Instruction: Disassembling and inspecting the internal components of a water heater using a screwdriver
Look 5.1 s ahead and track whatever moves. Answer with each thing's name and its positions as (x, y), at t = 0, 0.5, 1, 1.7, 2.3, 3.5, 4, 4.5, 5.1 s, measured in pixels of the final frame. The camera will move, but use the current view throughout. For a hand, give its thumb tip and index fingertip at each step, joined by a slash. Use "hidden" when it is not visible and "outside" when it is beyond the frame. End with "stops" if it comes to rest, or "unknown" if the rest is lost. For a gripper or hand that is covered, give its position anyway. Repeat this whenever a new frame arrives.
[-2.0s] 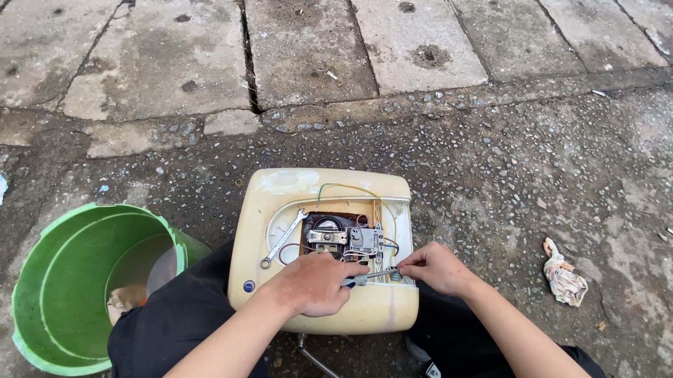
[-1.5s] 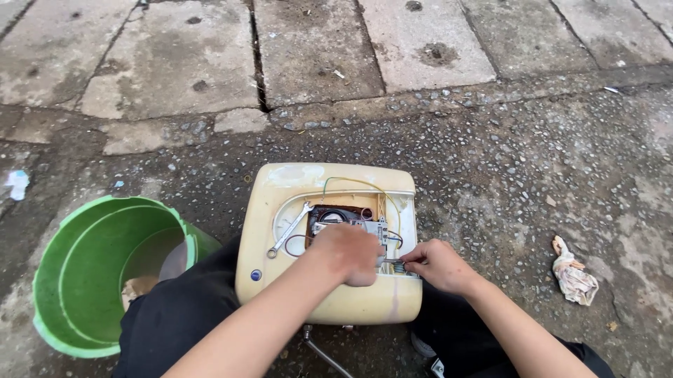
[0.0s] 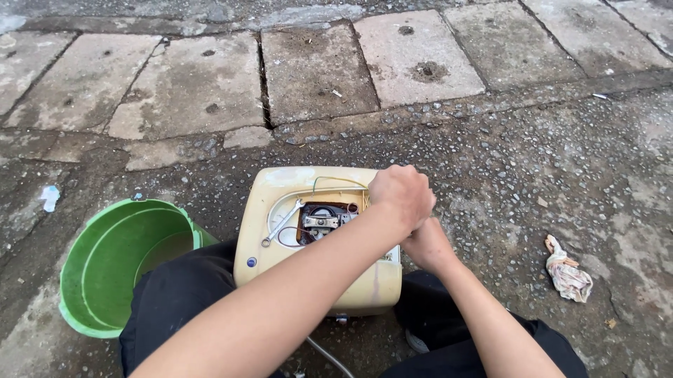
left hand: (424, 194)/(406, 197) (411, 203)/(401, 192) (412, 202)/(402, 197) (417, 201)/(400, 204) (421, 216)/(416, 204) (402, 209)/(410, 206) (410, 211)/(409, 205) (415, 221)/(403, 209) (407, 201)/(401, 209)
right hand: (396, 240)/(398, 234) (399, 227)/(400, 217) (391, 229)/(397, 214) (387, 231)/(400, 219) (398, 235)/(399, 225) (387, 235)/(392, 236) (390, 233)/(395, 205) (385, 236)/(389, 224) (395, 232)/(395, 216)

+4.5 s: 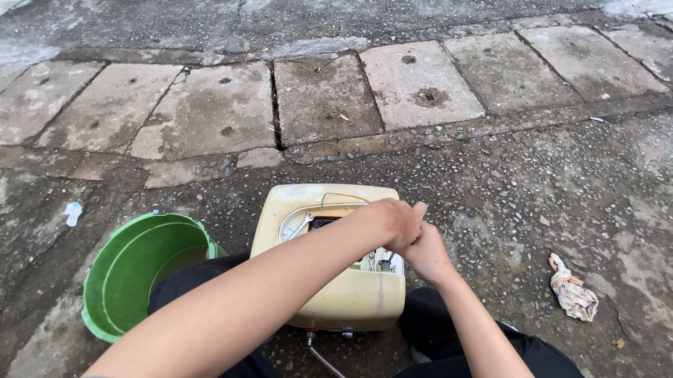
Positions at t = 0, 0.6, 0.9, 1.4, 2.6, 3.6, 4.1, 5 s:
left hand: (417, 233)/(406, 223) (409, 214)/(404, 222) (406, 208)/(403, 211) (404, 202)/(413, 211) (419, 223)/(405, 212) (417, 224)/(407, 211) (414, 216)/(406, 211) (434, 228)/(404, 218)
right hand: (388, 247)/(392, 236) (398, 244)/(398, 228) (396, 243)/(398, 233) (404, 238)/(400, 226) (399, 241)/(399, 241) (399, 240)/(406, 240) (398, 237)/(407, 237) (402, 245)/(406, 244)

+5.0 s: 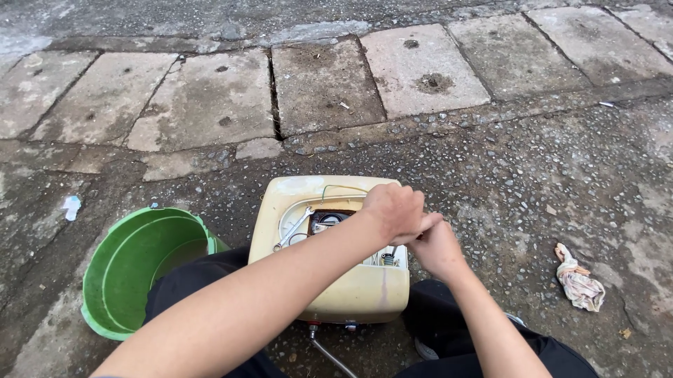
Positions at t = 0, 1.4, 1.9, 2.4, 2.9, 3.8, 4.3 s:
left hand: (435, 221)/(404, 210) (421, 230)/(417, 223) (405, 219)/(410, 208) (414, 227)/(411, 213) (412, 225)/(414, 216) (410, 224)/(411, 209) (407, 229)/(407, 216)
right hand: (403, 239)/(407, 237) (400, 235)/(398, 235) (403, 231)/(405, 232) (398, 240)/(404, 237) (395, 241)/(406, 238) (396, 240)/(398, 234) (389, 240)/(391, 232)

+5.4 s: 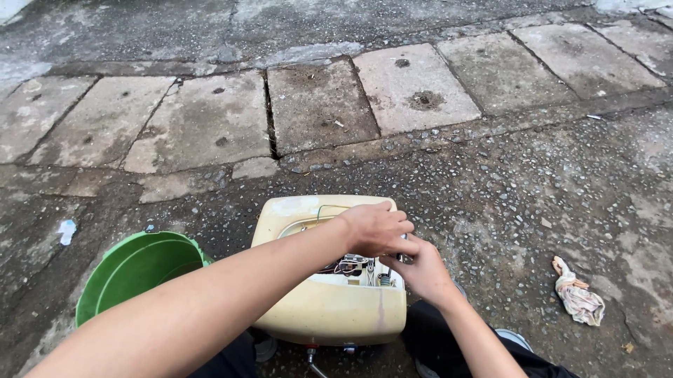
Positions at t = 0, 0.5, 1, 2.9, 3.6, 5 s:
grey-handled screwdriver with metal cap: (400, 252) (398, 239) (415, 243) hidden (353, 298) (336, 207)
silver combination wrench: hidden hidden (299, 237) (245, 375) outside hidden
left hand: (395, 247)/(403, 243) (405, 238)/(408, 216) (291, 245)/(280, 246) outside outside (300, 183)/(315, 186)
right hand: (382, 263)/(384, 252) (389, 252)/(395, 251) (400, 246)/(402, 243) (420, 252)/(413, 238) (364, 330)/(351, 316) (328, 226)/(327, 217)

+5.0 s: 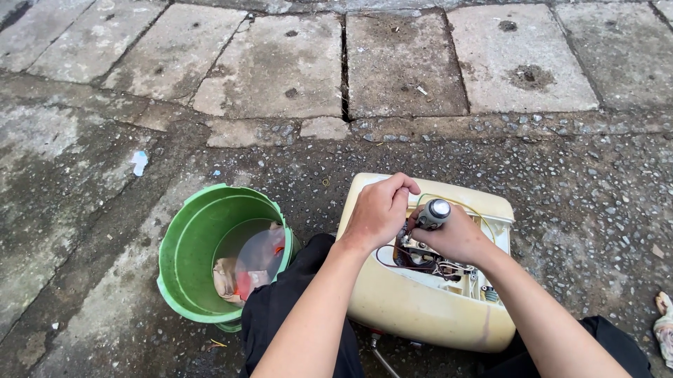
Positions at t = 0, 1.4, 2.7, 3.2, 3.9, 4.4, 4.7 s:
left hand: (400, 193)/(414, 198) (399, 190)/(410, 194) (393, 189)/(404, 193) (393, 192)/(405, 197) (442, 212)/(451, 202) (444, 228)/(446, 210) (446, 220)/(441, 205)

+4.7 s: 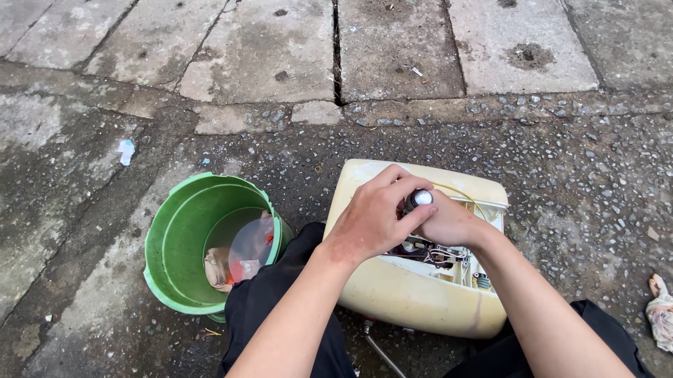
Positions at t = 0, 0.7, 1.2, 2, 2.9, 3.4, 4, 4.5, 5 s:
grey-handled screwdriver with metal cap: (415, 205) (416, 196) (414, 195) (415, 196) (421, 198) (423, 193) (416, 200) (422, 195) (421, 198)
left hand: (431, 207)/(427, 191) (422, 191)/(428, 174) (420, 191)/(425, 173) (432, 195)/(418, 179) (430, 194)/(440, 177) (430, 195)/(426, 160) (433, 201)/(433, 177) (427, 198)/(432, 173) (434, 200)/(437, 182)
right hand: (403, 217)/(402, 208) (396, 216)/(394, 207) (396, 215)/(393, 206) (406, 213)/(401, 203) (414, 213)/(419, 205) (416, 207)/(419, 192) (417, 215)/(411, 189) (418, 212)/(421, 189) (417, 217)/(418, 192)

